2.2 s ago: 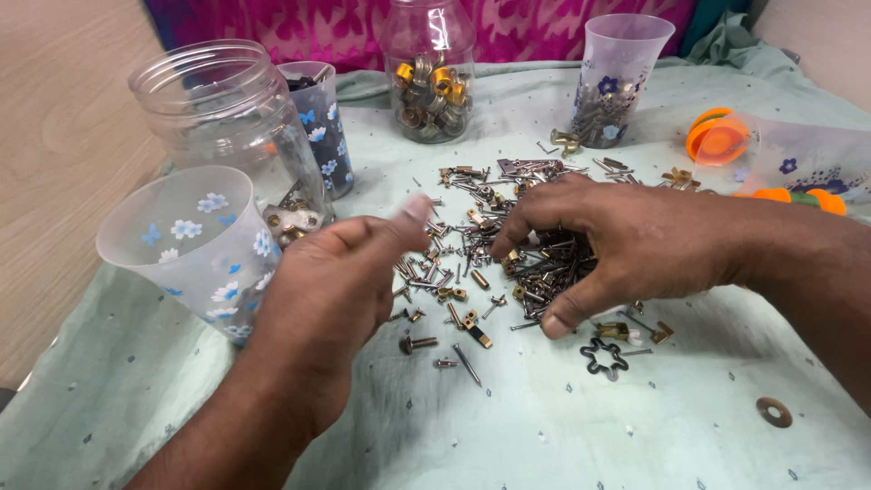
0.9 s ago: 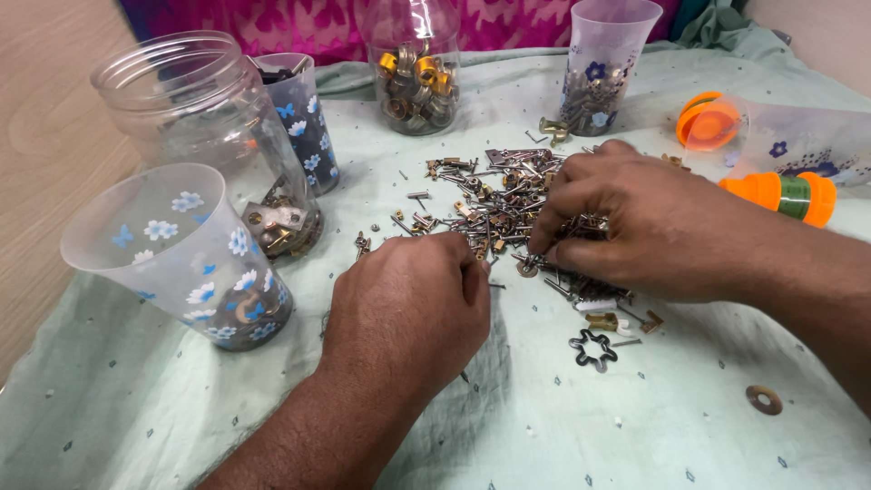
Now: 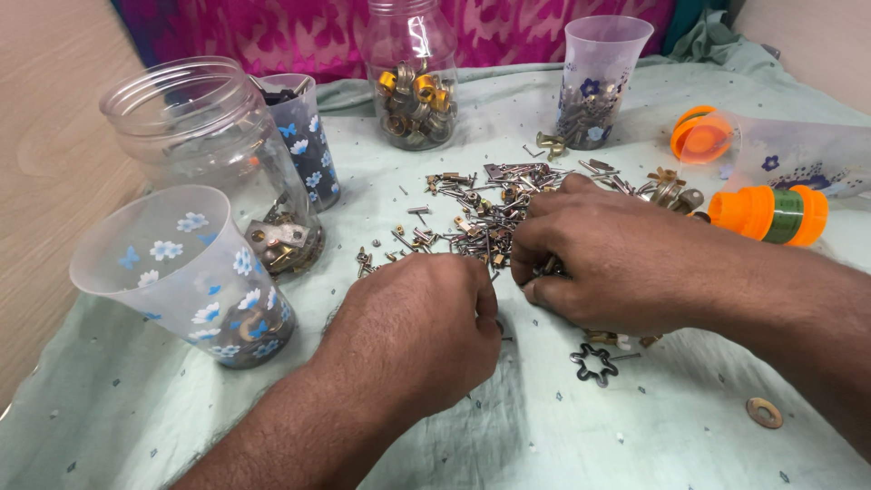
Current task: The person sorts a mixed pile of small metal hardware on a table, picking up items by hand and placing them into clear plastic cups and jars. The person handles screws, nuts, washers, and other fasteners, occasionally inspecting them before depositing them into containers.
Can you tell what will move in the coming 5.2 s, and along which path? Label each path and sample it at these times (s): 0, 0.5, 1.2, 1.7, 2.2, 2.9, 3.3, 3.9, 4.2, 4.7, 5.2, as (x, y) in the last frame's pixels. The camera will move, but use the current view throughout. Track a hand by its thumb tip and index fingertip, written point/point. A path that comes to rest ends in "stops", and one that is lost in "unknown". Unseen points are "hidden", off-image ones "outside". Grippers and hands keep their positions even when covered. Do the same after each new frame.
handful of metal washers: hidden hidden (473, 247) hidden hidden hidden hidden (381, 204) (383, 213) stops
left hand: (473, 334)/(476, 334) (491, 289)/(477, 293) (471, 196)/(492, 180) (404, 138)/(429, 179) (471, 270)/(458, 248) (480, 285)/(477, 258) (505, 231)/(485, 224) (377, 146)/(383, 176) (358, 145)/(387, 188) (492, 210)/(470, 214) (487, 182)/(472, 196)
right hand: (530, 299)/(536, 287) (527, 246)/(535, 244) (474, 221)/(454, 208) (528, 269)/(533, 229) (522, 238)/(519, 208) (512, 256)/(517, 234) (507, 209)/(508, 211) (634, 15)/(579, 75) (538, 185)/(548, 185) (518, 221)/(528, 200) (533, 163)/(522, 163)

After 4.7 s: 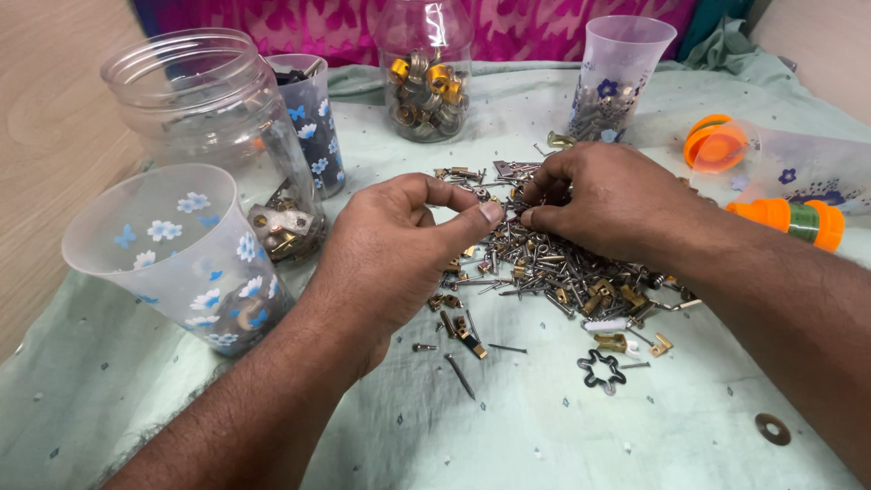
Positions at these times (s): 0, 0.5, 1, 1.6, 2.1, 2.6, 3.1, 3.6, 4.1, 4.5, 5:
handful of metal washers: (391, 210) (392, 211) (394, 211) (398, 234) hidden hidden hidden hidden hidden hidden hidden
left hand: (503, 211)/(479, 214) (499, 183)/(481, 197) (385, 145)/(406, 180) (375, 134)/(404, 194) (450, 148)/(436, 241) (449, 251)/(427, 252) (468, 263)/(448, 249) (545, 304)/(530, 259) (471, 260)/(471, 227) (595, 281)/(579, 250) (565, 278)/(559, 268)
right hand: (524, 224)/(535, 203) (544, 166)/(532, 166) (549, 157)/(537, 163) (554, 213)/(557, 192) (548, 191)/(556, 181) (533, 206)/(531, 196) (532, 215)/(517, 196) (573, 297)/(557, 230) (628, 248)/(620, 231) (610, 239)/(608, 240) (609, 257)/(598, 247)

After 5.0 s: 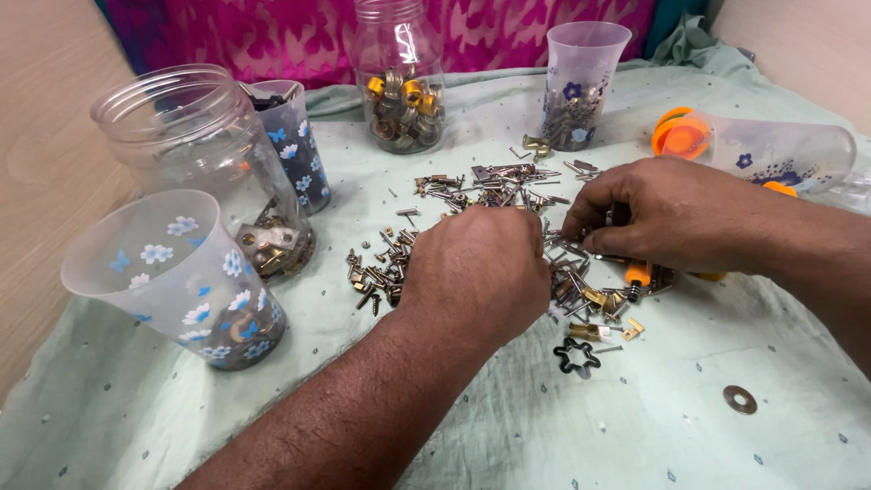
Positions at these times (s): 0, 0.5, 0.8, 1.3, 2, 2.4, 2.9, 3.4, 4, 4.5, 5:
handful of metal washers: hidden hidden hidden hidden hidden hidden (438, 226) (402, 228) (421, 231) (437, 234) (401, 240)
left hand: (533, 271)/(529, 263) (546, 293)/(531, 270) (520, 280)/(505, 252) (550, 281)/(532, 257) (542, 250)/(515, 261) (468, 197)/(474, 205) (422, 195)/(445, 209) (347, 188)/(390, 193) (438, 82)/(490, 150) (369, 217)/(404, 150) (236, 280)/outside
right hand: (576, 248)/(566, 239) (580, 253)/(583, 239) (573, 223)/(581, 220) (575, 215)/(584, 209) (538, 191)/(539, 203) (509, 179)/(500, 185) (443, 208)/(431, 188) (439, 174)/(430, 175) (457, 206)/(418, 213) (415, 202)/(389, 194) (391, 188)/(379, 202)

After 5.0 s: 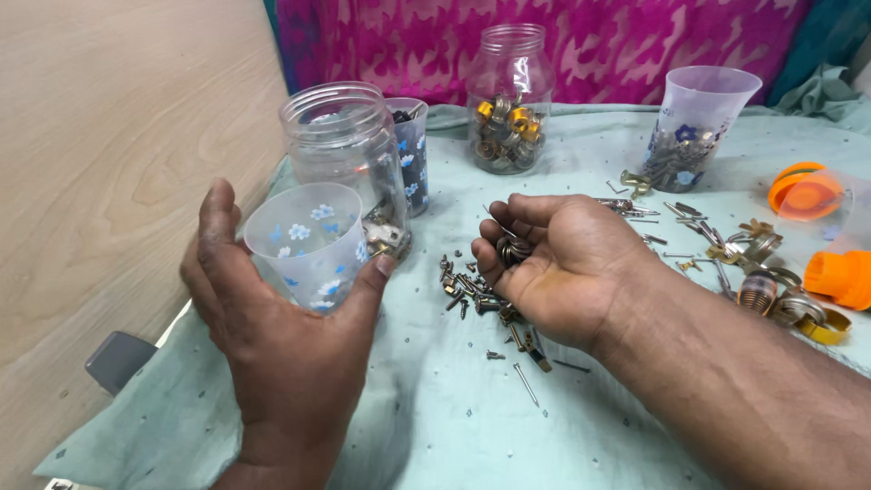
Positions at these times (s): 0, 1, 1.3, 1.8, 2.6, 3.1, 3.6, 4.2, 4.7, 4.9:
frosted plastic cup with white flowers and blue butterflies: (310, 249) (409, 259) (356, 245) (289, 246) (298, 242) stops
left hand: (383, 256)/(224, 179) (464, 299)/(359, 190) (411, 281)/(302, 212) (353, 266)/(175, 195) (533, 304)/(513, 263) (511, 285)/(505, 249) (526, 273)/(518, 260) (525, 270)/(514, 262) (514, 282)/(514, 266) (506, 287)/(505, 280)
right hand: (513, 200)/(498, 211) (392, 137)/(366, 172) (448, 118)/(420, 146) (529, 296)/(541, 261) (598, 290)/(599, 264) (560, 292)/(564, 250) (549, 284)/(561, 265) (608, 219)/(594, 199) (545, 282)/(541, 269) (573, 263)/(572, 256)

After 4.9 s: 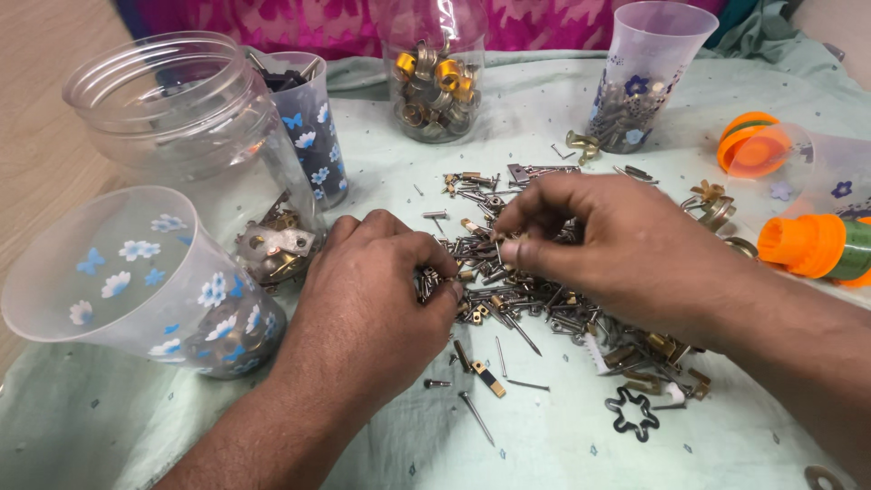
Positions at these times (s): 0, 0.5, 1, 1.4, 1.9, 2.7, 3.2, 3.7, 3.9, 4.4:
handful of small brass fittings: hidden hidden hidden (491, 205) (516, 257) hidden hidden (388, 225) (363, 287) hidden
handful of small brass fittings and nuts: hidden hidden hidden hidden hidden (574, 246) (583, 237) (593, 229) (597, 226) hidden
left hand: (449, 298)/(447, 287) (443, 301)/(441, 289) (441, 268)/(437, 259) (477, 211)/(481, 217) (508, 268)/(503, 276) (484, 255)/(463, 256) (447, 318)/(443, 308) (372, 220)/(426, 218) (331, 183)/(380, 224) (435, 361)/(419, 351)
right hand: (524, 261)/(522, 249) (497, 231)/(499, 234) (508, 192)/(516, 220) (526, 178)/(529, 205) (519, 215)/(533, 235) (535, 174)/(534, 225) (479, 323)/(475, 299) (572, 172)/(566, 194) (588, 145)/(589, 203) (536, 327)/(528, 314)

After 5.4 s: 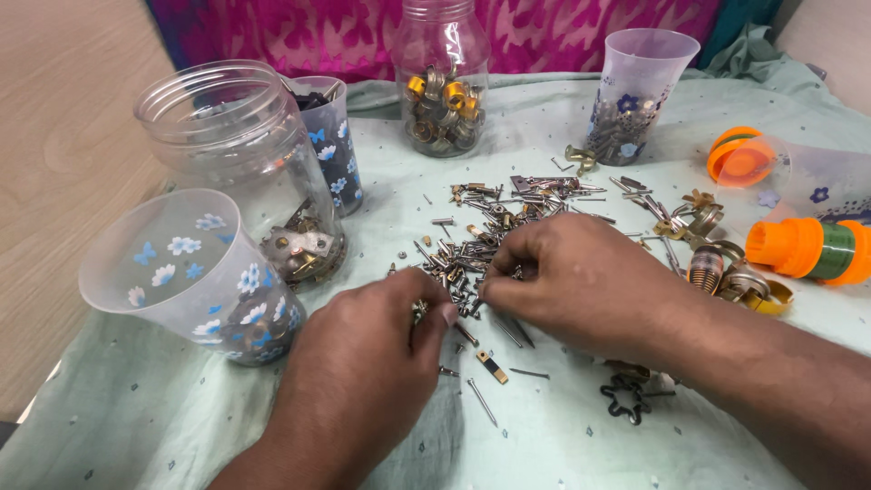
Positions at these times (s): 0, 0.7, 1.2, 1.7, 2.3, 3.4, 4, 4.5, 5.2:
handful of small brass fittings: hidden hidden (380, 252) (379, 253) (379, 255) (377, 263) hidden hidden (385, 227)
handful of small brass fittings and nuts: hidden hidden (564, 230) (568, 218) (572, 204) (572, 216) hidden hidden (559, 164)
left hand: (438, 314)/(426, 312) (407, 288)/(412, 278) (372, 234)/(396, 251) (426, 290)/(408, 285) (345, 192)/(375, 219) (378, 200)/(396, 226) (419, 198)/(423, 211) (436, 174)/(430, 208) (377, 180)/(395, 199)
right hand: (492, 289)/(497, 288) (512, 182)/(506, 233) (527, 175)/(530, 223) (543, 166)/(535, 200) (546, 148)/(547, 192) (535, 158)/(533, 198) (531, 160)/(533, 198) (470, 221)/(476, 216) (571, 109)/(556, 148)

